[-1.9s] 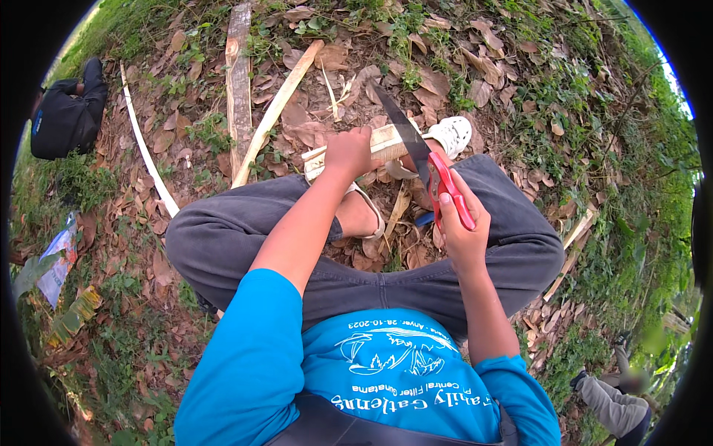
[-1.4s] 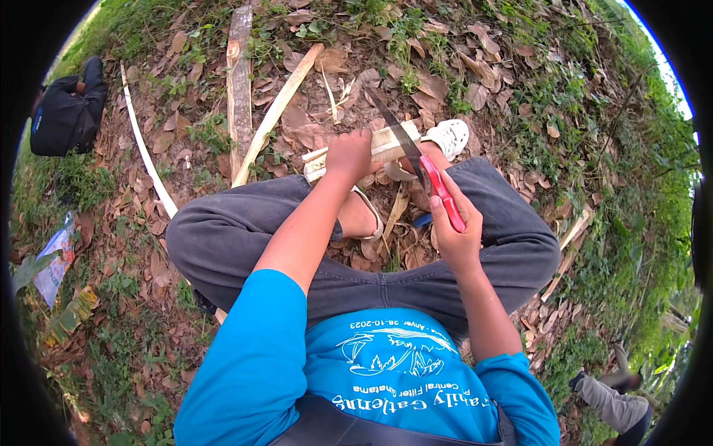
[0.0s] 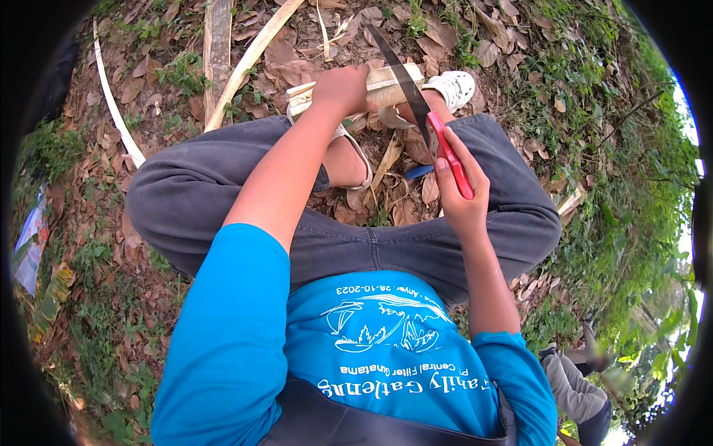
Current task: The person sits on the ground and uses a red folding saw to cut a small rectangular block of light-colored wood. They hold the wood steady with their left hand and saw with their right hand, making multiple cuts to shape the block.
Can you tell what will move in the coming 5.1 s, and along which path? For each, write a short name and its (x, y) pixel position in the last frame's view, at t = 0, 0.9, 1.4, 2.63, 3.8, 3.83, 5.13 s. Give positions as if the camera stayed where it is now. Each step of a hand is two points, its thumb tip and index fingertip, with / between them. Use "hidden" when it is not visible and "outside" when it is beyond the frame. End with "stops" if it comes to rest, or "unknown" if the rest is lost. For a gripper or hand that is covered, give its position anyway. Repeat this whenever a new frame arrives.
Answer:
red-handled saw: (431, 123) (440, 148) (435, 132) (440, 152) (441, 142) (433, 129) (444, 99)
right hand: (442, 160)/(446, 132) (449, 185)/(456, 155) (447, 162)/(453, 132) (447, 187)/(456, 156) (447, 172)/(455, 143) (441, 156)/(448, 128) (449, 132)/(460, 106)

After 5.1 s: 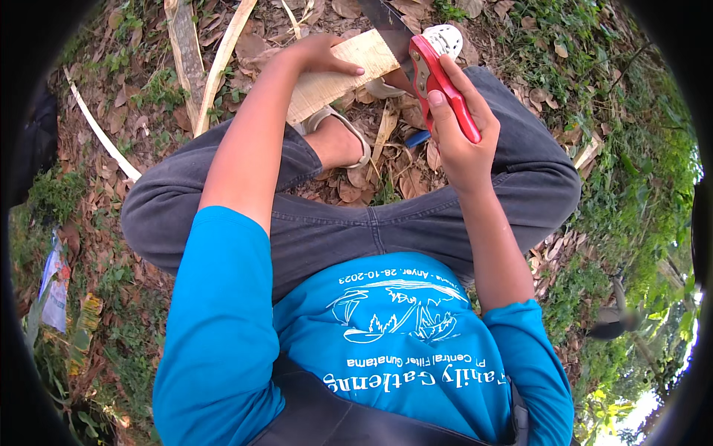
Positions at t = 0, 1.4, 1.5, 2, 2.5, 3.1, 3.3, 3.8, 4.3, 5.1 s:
red-handled saw: (421, 56) (412, 73) (409, 73) (409, 76) (411, 78) (409, 80) (411, 81) (414, 94) (418, 107) (426, 100)
right hand: (433, 91)/(442, 60) (425, 115)/(432, 84) (421, 115)/(429, 83) (424, 117)/(429, 86) (426, 122)/(431, 90) (427, 120)/(432, 89) (428, 122)/(431, 91) (431, 134)/(434, 101) (431, 154)/(435, 120) (448, 147)/(451, 111)

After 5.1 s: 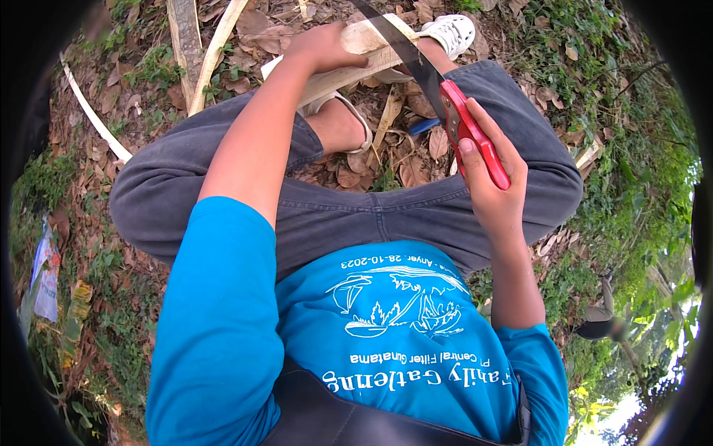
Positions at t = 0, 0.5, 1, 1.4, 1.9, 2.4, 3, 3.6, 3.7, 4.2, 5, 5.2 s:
red-handled saw: (443, 89) (438, 96) (438, 92) (442, 95) (418, 65) (426, 75) (424, 73) (440, 94) (449, 108) (418, 59) (428, 82) (441, 103)
left hand: (364, 65)/(340, 26) (371, 64)/(341, 25) (381, 44)/(347, 31) (370, 35)/(341, 28) stops
right hand: (462, 140)/(468, 103) (455, 147)/(463, 112) (461, 147)/(470, 110) (458, 149)/(467, 114) (433, 109)/(439, 78) (439, 120)/(445, 88) (438, 119)/(442, 84) (462, 145)/(466, 111) (468, 156)/(472, 121) (434, 99)/(437, 68) (446, 123)/(450, 90) (460, 150)/(466, 115)

